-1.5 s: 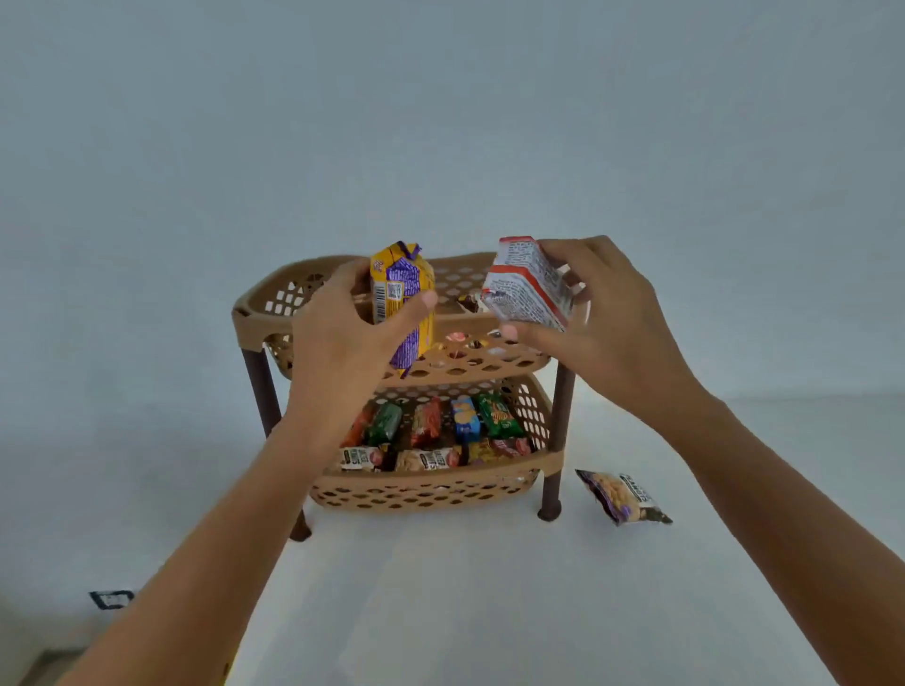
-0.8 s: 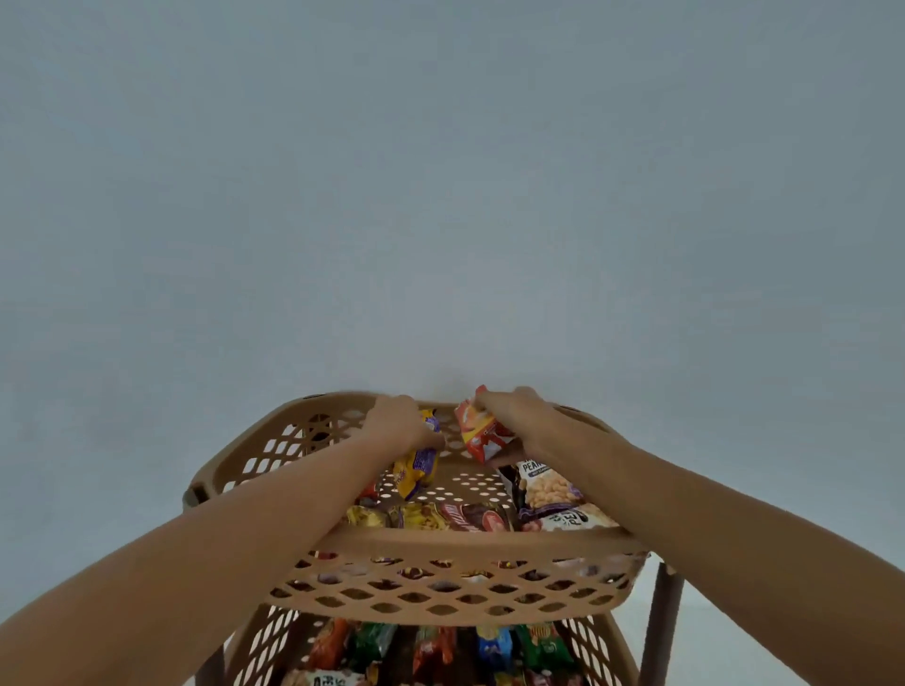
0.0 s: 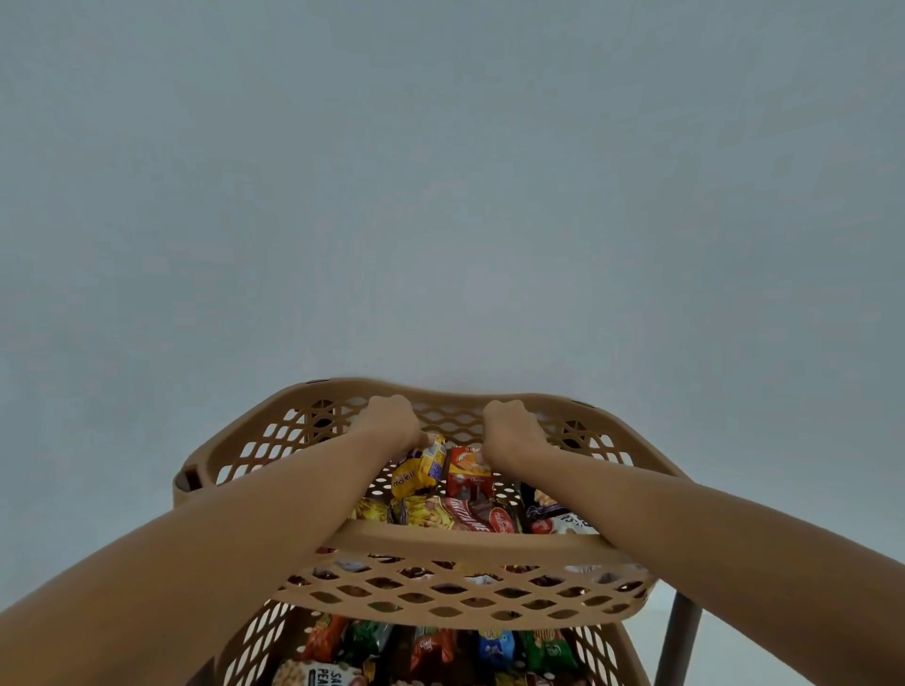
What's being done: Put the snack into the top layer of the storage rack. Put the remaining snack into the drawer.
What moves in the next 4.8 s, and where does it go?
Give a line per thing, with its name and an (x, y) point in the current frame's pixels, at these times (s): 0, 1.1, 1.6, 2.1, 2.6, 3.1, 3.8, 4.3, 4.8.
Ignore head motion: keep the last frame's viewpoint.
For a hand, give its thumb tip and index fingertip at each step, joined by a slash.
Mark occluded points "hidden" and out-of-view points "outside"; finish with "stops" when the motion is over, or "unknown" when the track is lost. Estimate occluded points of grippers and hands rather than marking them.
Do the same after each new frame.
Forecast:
left hand: (432, 436)/(396, 436) (523, 637)/(536, 609) outside unknown
right hand: (491, 442)/(493, 441) (712, 560)/(700, 550) outside unknown

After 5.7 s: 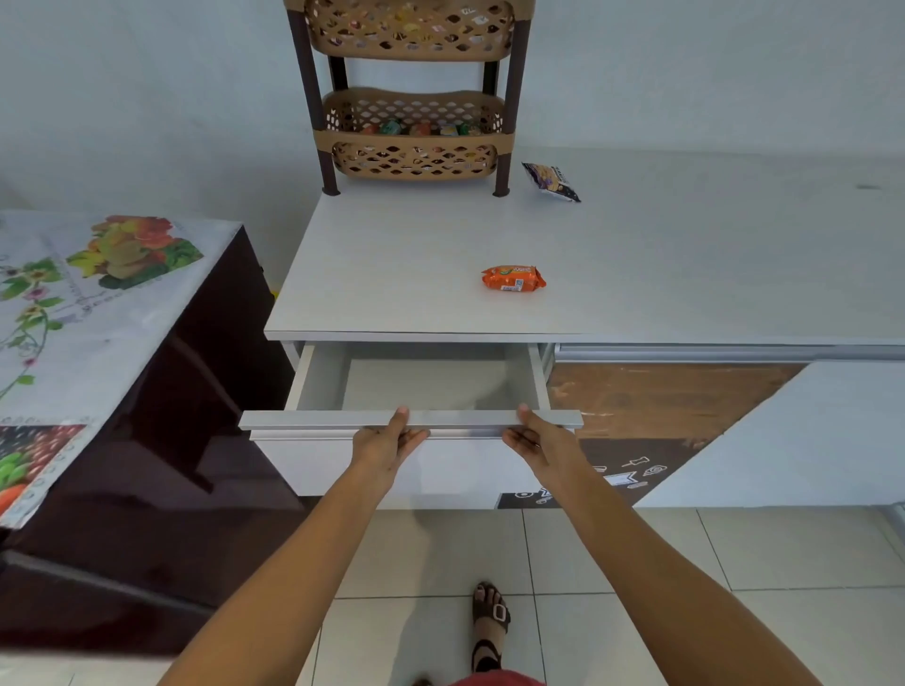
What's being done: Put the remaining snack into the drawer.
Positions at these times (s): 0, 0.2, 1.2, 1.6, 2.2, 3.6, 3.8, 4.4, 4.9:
orange biscuit pack: (513, 279) (513, 279) (513, 279) (513, 279) (513, 279) (513, 279) (513, 279) (517, 274) (530, 260)
white drawer: (412, 446) (410, 472) (403, 583) (398, 601) (411, 427) stops
left hand: (408, 410)/(411, 420) (408, 445)/(408, 453) (401, 609)/(406, 621) (397, 643)/(404, 673) (492, 590)/(493, 629) (569, 264)/(553, 232) (552, 278)/(528, 244) (527, 274)/(524, 267) (537, 263)/(535, 255)
right hand: (516, 410)/(516, 417) (522, 443)/(523, 448) (549, 608)/(542, 604) (552, 630)/(553, 651) (657, 599)/(682, 649) (651, 244)/(656, 233) (617, 232)/(615, 209) (556, 196)/(544, 163) (565, 192)/(550, 172)

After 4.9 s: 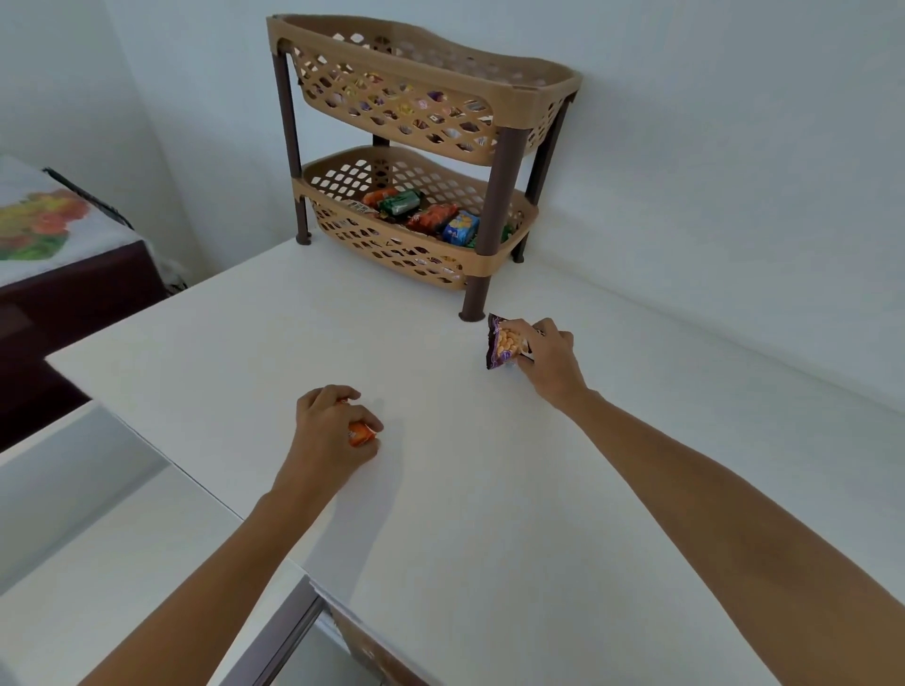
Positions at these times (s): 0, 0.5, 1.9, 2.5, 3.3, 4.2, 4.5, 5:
orange biscuit pack: (355, 433) (237, 480) outside (12, 683) stops
purple and black peanut packet: (513, 342) (402, 382) (115, 581) (147, 600) (140, 639) stops
white drawer: (99, 566) (99, 566) (99, 566) (99, 566) (99, 566) (99, 566) outside outside
left hand: (370, 439)/(376, 427) (284, 482)/(285, 471) (85, 658)/(88, 611) outside outside outside outside outside
right hand: (520, 356)/(509, 322) (409, 403)/(401, 356) (134, 596)/(113, 550) (160, 612)/(148, 565) (130, 601)/(131, 554) outside outside outside

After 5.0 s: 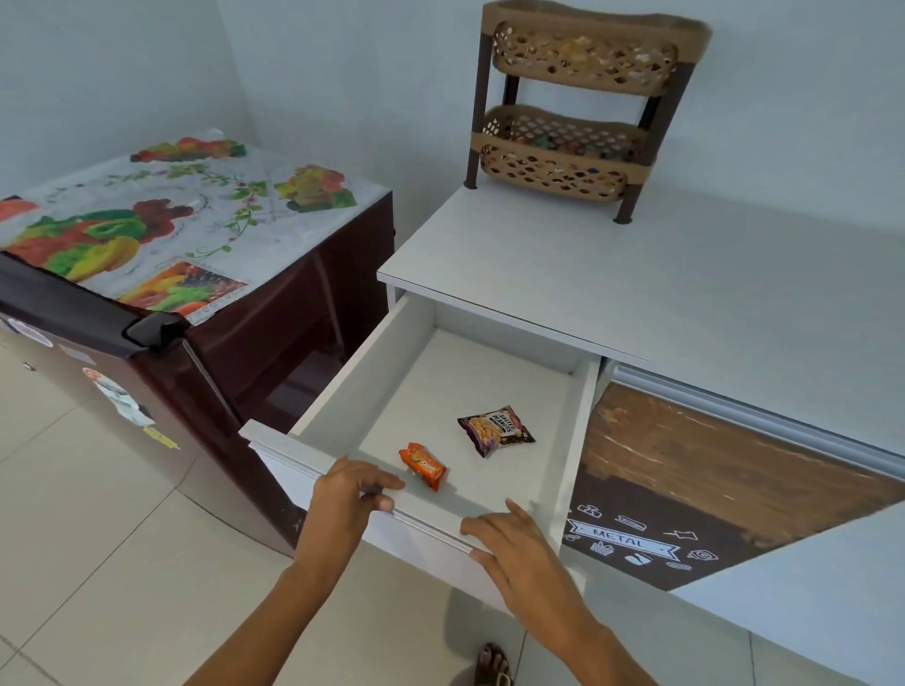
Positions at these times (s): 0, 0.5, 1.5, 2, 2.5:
white drawer: (407, 526) (444, 443) (476, 363) (477, 356) (483, 344)
left hand: (391, 502)/(399, 483) (434, 412)/(442, 401) (479, 340)/(468, 294) (476, 337)/(468, 304) (469, 328)/(468, 301)
right hand: (478, 546)/(461, 524) (512, 452)/(499, 435) (532, 353)/(560, 330) (552, 356)/(567, 332) (562, 354)/(567, 333)

